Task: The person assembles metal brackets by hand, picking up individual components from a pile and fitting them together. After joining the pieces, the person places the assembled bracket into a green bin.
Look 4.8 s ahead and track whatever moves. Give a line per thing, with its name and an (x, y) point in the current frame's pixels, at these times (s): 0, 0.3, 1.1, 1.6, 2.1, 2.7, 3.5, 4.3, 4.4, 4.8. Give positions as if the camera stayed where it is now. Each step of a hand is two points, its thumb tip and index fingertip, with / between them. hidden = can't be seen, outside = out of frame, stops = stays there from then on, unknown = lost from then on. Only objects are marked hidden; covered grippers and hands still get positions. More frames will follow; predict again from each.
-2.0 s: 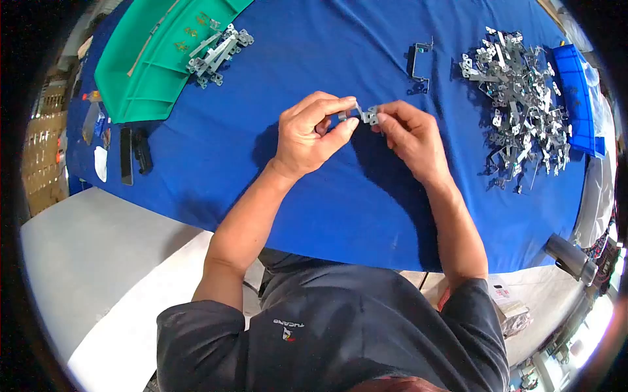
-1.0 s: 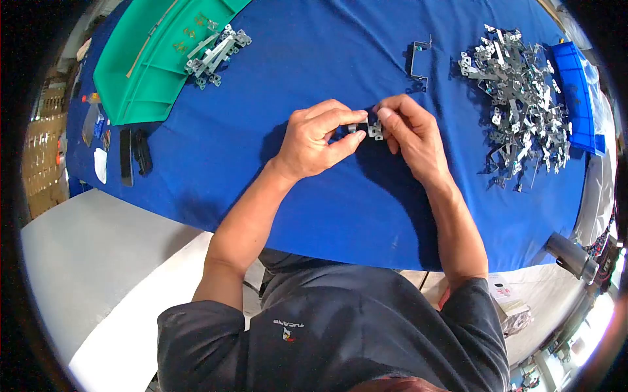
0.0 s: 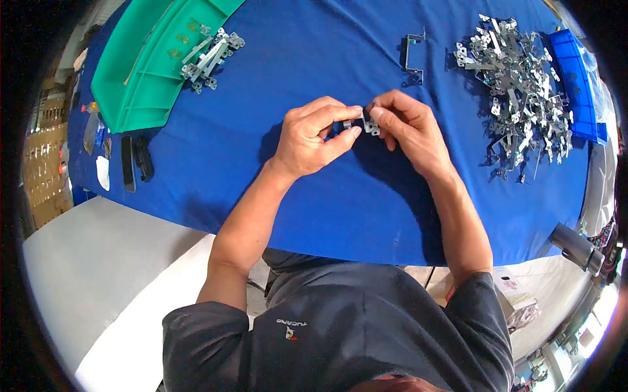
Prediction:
bent silver metal bracket: (360, 124) (347, 107) (357, 121) (348, 110) (359, 122) (336, 100) (360, 120) (347, 106) (348, 109) (359, 118)
left hand: (353, 131)/(359, 113) (343, 117)/(344, 97) (351, 128)/(357, 108) (346, 119)/(350, 100) (353, 130)/(360, 110) (337, 111)/(337, 91) (351, 127)/(358, 108) (342, 117)/(343, 97) (346, 118)/(346, 98) (351, 125)/(357, 105)

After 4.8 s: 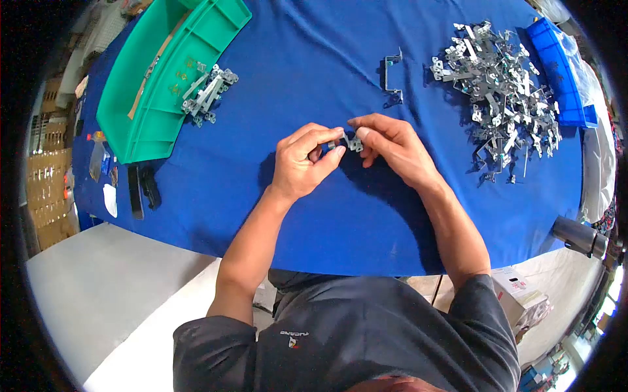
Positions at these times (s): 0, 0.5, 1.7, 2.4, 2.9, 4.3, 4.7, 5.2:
bent silver metal bracket: (344, 142) (334, 132) (329, 125) (339, 136) (330, 125) (342, 133) (328, 125) (328, 125)
left hand: (338, 149)/(341, 131) (330, 143)/(329, 125) (331, 134)/(325, 116) (342, 145)/(338, 124) (334, 137)/(329, 116) (343, 147)/(341, 123) (332, 134)/(327, 114) (333, 135)/(326, 116)
right hand: (360, 131)/(350, 129) (357, 136)/(352, 140) (355, 136)/(354, 141) (355, 135)/(355, 130) (364, 124)/(360, 127) (362, 125)/(361, 120) (357, 135)/(353, 133) (357, 136)/(354, 135)

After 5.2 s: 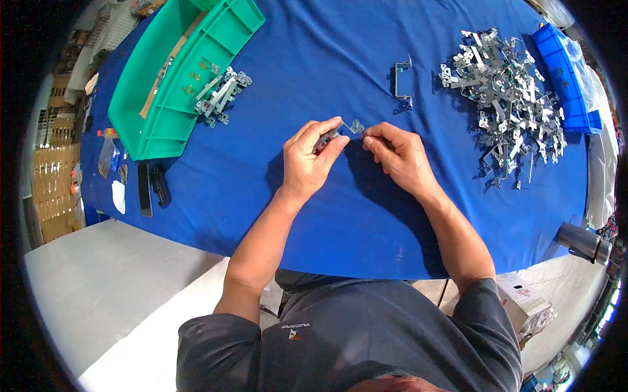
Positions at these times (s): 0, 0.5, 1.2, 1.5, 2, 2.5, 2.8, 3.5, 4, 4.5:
bent silver metal bracket: (339, 129) (342, 131) (346, 131) (349, 140) (337, 129) (348, 138) (343, 132) (343, 132) (355, 141) (336, 127)
left hand: (344, 139)/(338, 120) (348, 142)/(340, 122) (349, 143)/(343, 124) (355, 149)/(352, 128) (341, 139)/(336, 123) (354, 148)/(351, 128) (347, 143)/(343, 125) (348, 142)/(342, 124) (355, 151)/(353, 132) (341, 137)/(333, 120)
right hand: (367, 140)/(364, 139) (367, 140)/(366, 138) (367, 139)/(368, 137) (370, 139)/(372, 136) (370, 141)/(369, 137) (371, 140)/(372, 135) (378, 130)/(376, 130) (369, 141)/(369, 136) (374, 129)/(376, 127) (368, 141)/(368, 136)

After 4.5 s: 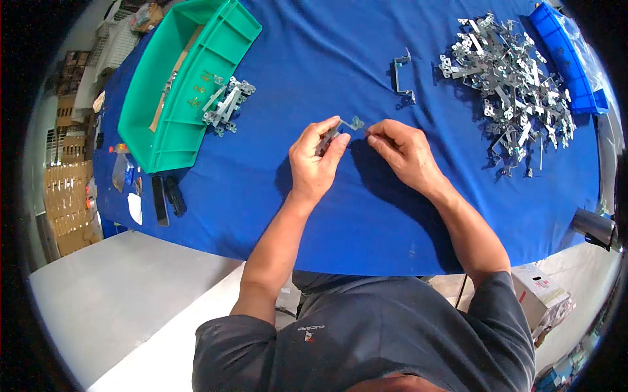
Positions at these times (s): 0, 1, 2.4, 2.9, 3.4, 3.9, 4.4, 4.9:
bent silver metal bracket: (339, 127) (356, 137) (341, 129) (349, 133) (342, 127) (348, 133) (355, 137) (347, 131)
left hand: (345, 137)/(337, 121) (358, 147)/(354, 129) (347, 138)/(340, 123) (354, 142)/(348, 123) (347, 138)/(340, 122) (354, 142)/(348, 123) (356, 146)/(351, 127) (350, 140)/(343, 123)
right hand: (372, 139)/(372, 134) (377, 130)/(378, 125) (373, 136)/(371, 133) (371, 136)/(371, 134) (375, 134)/(373, 131) (372, 139)/(373, 134) (383, 123)/(381, 123) (372, 140)/(372, 134)

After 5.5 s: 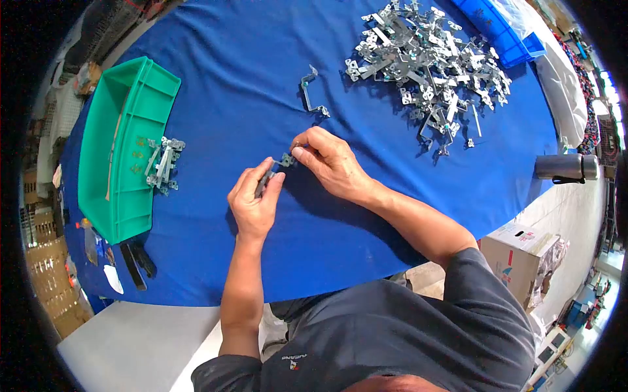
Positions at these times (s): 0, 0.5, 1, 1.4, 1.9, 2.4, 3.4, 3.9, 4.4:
bent silver metal bracket: (274, 167) (266, 165) (265, 166) (268, 167) (274, 168) (270, 167) (258, 165) (262, 178) (266, 179)
left hand: (279, 176)/(271, 160) (270, 173)/(261, 158) (270, 173)/(260, 158) (275, 172)/(265, 158) (280, 174)/(269, 158) (278, 174)/(266, 158) (251, 175)/(245, 147) (256, 169)/(257, 153) (261, 171)/(263, 157)
right hand: (297, 151)/(299, 149) (293, 162)/(292, 158) (292, 165)/(293, 161) (292, 164)/(293, 160) (297, 150)/(295, 145) (293, 163)/(293, 157) (294, 158)/(294, 155) (288, 169)/(289, 163) (290, 170)/(290, 167)

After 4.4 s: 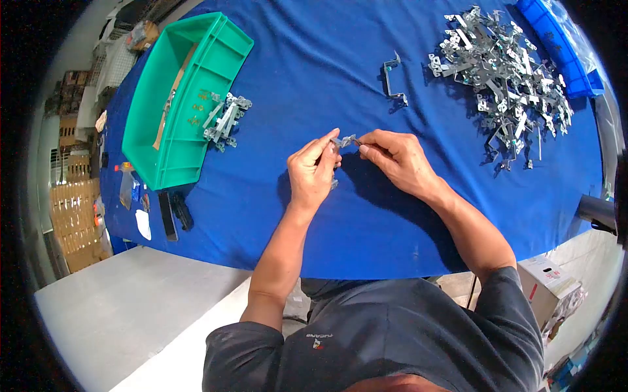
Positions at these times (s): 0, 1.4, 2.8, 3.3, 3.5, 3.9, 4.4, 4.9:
bent silver metal bracket: (337, 153) (343, 147) (343, 145) (349, 149) (350, 151) (343, 144) (352, 149) (359, 155)
left hand: (333, 143)/(337, 130) (345, 148)/(341, 138) (344, 146)/(341, 140) (349, 150)/(346, 142) (354, 153)/(350, 145) (344, 147)/(341, 140) (353, 152)/(348, 144) (359, 157)/(355, 148)
right hand: (364, 149)/(364, 146) (365, 148)/(363, 143) (365, 147)/(363, 144) (365, 145)/(360, 140) (366, 143)/(360, 141) (366, 142)/(364, 143) (368, 140)/(360, 139) (370, 135)/(370, 137)

